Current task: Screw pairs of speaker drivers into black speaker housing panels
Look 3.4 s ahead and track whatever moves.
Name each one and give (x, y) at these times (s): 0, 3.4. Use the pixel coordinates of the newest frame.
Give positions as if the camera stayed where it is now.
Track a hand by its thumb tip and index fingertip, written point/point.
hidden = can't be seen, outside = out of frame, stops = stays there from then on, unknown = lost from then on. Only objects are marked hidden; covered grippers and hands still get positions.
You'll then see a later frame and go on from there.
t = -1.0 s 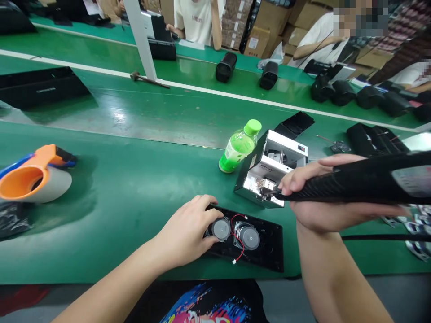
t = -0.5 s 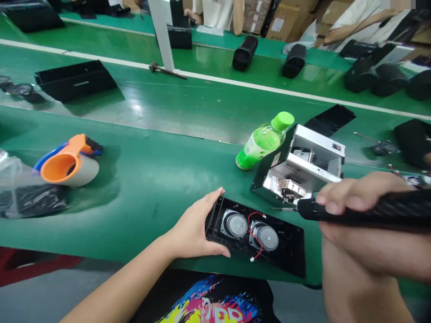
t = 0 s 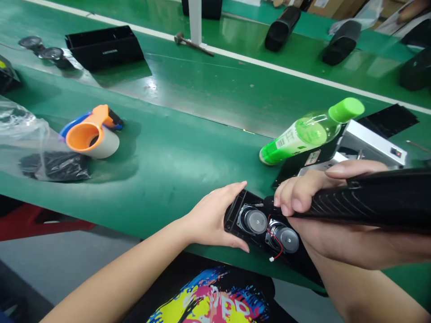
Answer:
black electric screwdriver: (360, 199) outside

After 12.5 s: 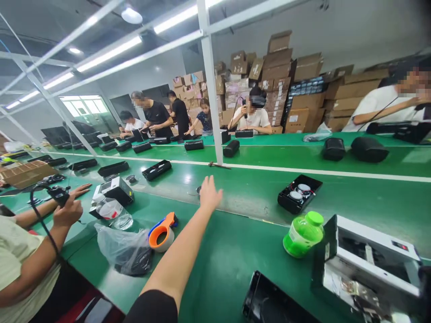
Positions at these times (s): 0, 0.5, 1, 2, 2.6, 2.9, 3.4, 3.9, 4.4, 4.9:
round speaker driver with red wire: (200, 190) (203, 222) (208, 268) (205, 270) outside outside (284, 317) outside stops

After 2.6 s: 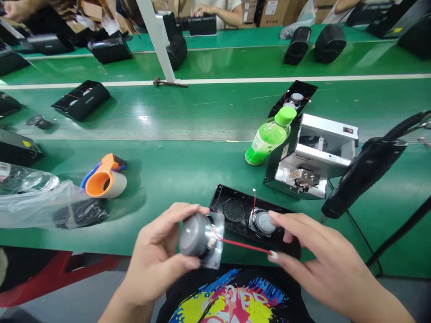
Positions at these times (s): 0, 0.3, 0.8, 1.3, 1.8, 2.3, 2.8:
round speaker driver with red wire: (201, 238) (235, 237) (239, 208) (236, 212) stops
left hand: (199, 257)/(195, 209) (232, 247)/(245, 220) (230, 211)/(242, 205) (229, 215)/(238, 208) (227, 216)/(237, 209) (230, 219)/(239, 207) (230, 214)/(240, 208)
right hand: (270, 252)/(267, 216) (275, 259)/(273, 263) (262, 244)/(258, 238) (267, 240)/(266, 237) (265, 237)/(263, 235) (267, 235)/(266, 237) (315, 229)/(339, 208)

